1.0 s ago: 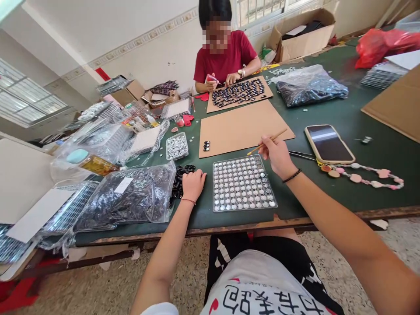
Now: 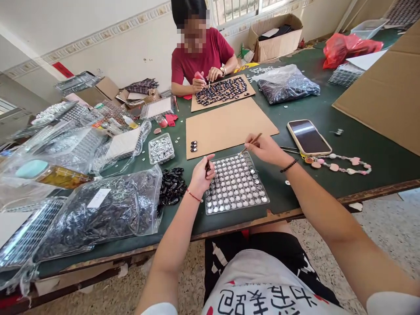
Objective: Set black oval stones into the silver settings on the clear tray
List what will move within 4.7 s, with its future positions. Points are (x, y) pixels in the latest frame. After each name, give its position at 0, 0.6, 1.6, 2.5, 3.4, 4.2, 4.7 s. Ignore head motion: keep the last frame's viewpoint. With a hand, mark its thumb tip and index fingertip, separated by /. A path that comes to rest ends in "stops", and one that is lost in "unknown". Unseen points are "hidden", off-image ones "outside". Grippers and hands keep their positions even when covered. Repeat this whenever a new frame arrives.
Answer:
wooden picker stick with yellow tip: (252, 143) (241, 161) (247, 147) (252, 144) (242, 159) (240, 165) (245, 149)
black oval piece: (207, 166) (221, 173) (218, 170) (212, 171) (224, 170) stops
left hand: (208, 159)/(213, 158) (223, 163)/(229, 175) (228, 167)/(229, 166) (215, 162)/(218, 159) (233, 173)/(231, 167) (232, 170)/(231, 167) (229, 168)/(231, 166)
right hand: (245, 146)/(246, 150) (235, 165)/(230, 166) (244, 144)/(242, 150) (250, 141)/(246, 147) (238, 160)/(236, 165) (234, 169)/(232, 170) (246, 140)/(244, 149)

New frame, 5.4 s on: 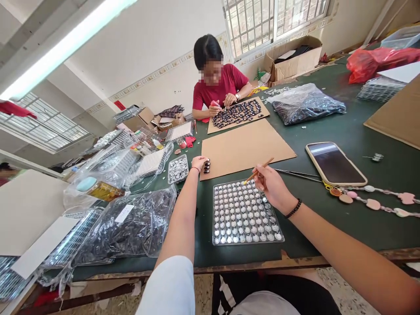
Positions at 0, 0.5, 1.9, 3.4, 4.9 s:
wooden picker stick with yellow tip: (259, 171) (261, 169) (247, 182) (255, 178) (248, 193)
black oval piece: hidden hidden (220, 191) (225, 193) (233, 193)
left hand: (207, 155)/(207, 157) (203, 153)/(205, 154) (228, 187)/(230, 184) (235, 192)/(237, 189) (241, 198)/(241, 191)
right hand: (257, 164)/(256, 171) (259, 162)/(257, 170) (246, 184)/(244, 184) (256, 174)/(257, 178) (241, 194)/(242, 197)

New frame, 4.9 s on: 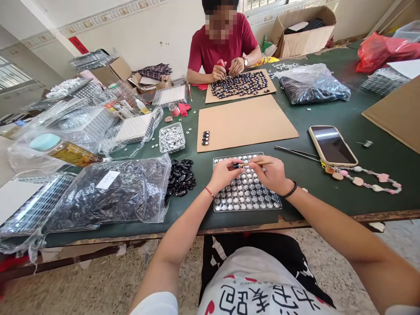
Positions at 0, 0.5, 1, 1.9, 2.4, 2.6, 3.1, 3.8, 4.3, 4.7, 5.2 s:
wooden picker stick with yellow tip: (257, 164) (257, 162) (261, 148) (270, 140) (270, 141) (270, 142) (270, 143) (263, 152) (264, 148) (253, 165) (253, 162)
black oval piece: (236, 165) (234, 167) (210, 134) (206, 129) stops
black oval piece: hidden hidden hidden hidden hidden hidden (195, 158) (219, 163) (222, 162) (237, 169) (233, 168)
left hand: (245, 170)/(244, 164) (246, 169)/(243, 165) (211, 134)/(211, 133) (200, 125)/(200, 124) (197, 164)/(192, 164) (194, 163)/(193, 165) (196, 148)/(199, 152) (221, 155)/(225, 153) (233, 159)/(233, 165) (241, 167)/(243, 166) (238, 165)/(238, 166)
right hand: (251, 165)/(250, 168) (250, 159)/(249, 164) (262, 142)/(258, 149) (271, 133)/(266, 141) unknown

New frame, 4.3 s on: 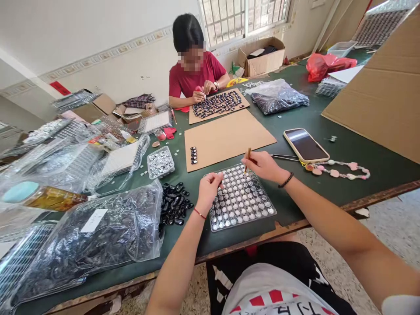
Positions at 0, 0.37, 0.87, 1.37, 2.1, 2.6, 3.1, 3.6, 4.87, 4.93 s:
wooden picker stick with yellow tip: (247, 159) (240, 177) (241, 174) (241, 172) hidden hidden (267, 148) (236, 166) (242, 166) (242, 166)
black oval piece: (212, 179) (228, 184) (224, 182) (217, 180) hidden hidden (216, 170) (216, 182) stops
left hand: (222, 174)/(224, 180) (231, 181)/(234, 179) (228, 180)/(229, 180) (224, 175)/(224, 181) unknown
right hand: (243, 162)/(247, 167) (235, 180)/(236, 179) (232, 183)/(233, 183) (233, 176)/(233, 176) (265, 137)/(259, 136) (261, 137)/(259, 137) (265, 147)/(259, 155) (231, 168)/(230, 174) (236, 167)/(234, 173) (237, 166)/(234, 172)

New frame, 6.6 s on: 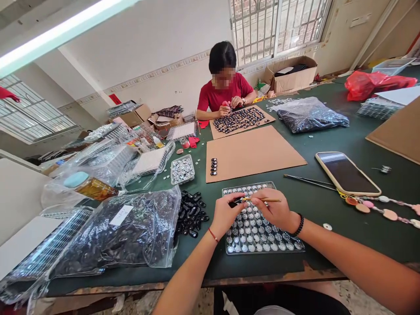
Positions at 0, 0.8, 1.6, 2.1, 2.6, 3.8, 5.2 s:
wooden picker stick with yellow tip: (261, 199) (262, 201) (265, 179) (263, 188) (267, 183) (272, 169) (271, 183)
black oval piece: (236, 202) (237, 203) (236, 198) (212, 162) hidden (216, 157) (216, 157)
left hand: (246, 203)/(246, 195) (247, 205)/(247, 196) (236, 193)/(240, 191) (214, 159)/(213, 159) unknown
right hand: (254, 200)/(251, 202) (252, 202)/(252, 205) (264, 172)/(259, 183) (258, 182)/(255, 194) (263, 176)/(259, 189) (267, 168)/(268, 175) (260, 187)/(259, 189)

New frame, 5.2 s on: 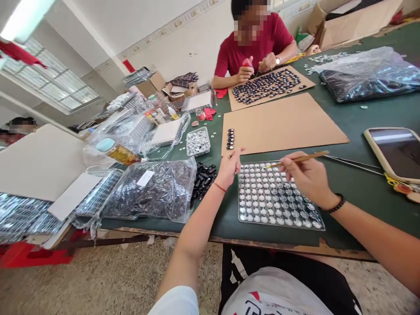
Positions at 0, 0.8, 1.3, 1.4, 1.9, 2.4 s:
wooden picker stick with yellow tip: (297, 159) (291, 167) (306, 156) (303, 157) (302, 162) (289, 169)
left hand: (237, 151)/(244, 150) (264, 169)/(259, 175) (260, 170)/(257, 167) (262, 170)/(257, 169) (269, 171)/(269, 173) (271, 177)/(270, 170)
right hand: (283, 162)/(281, 164) (276, 167)/(275, 171) (288, 157)/(286, 162) (288, 157)/(286, 162) (284, 163)/(281, 168) (277, 171)/(274, 173)

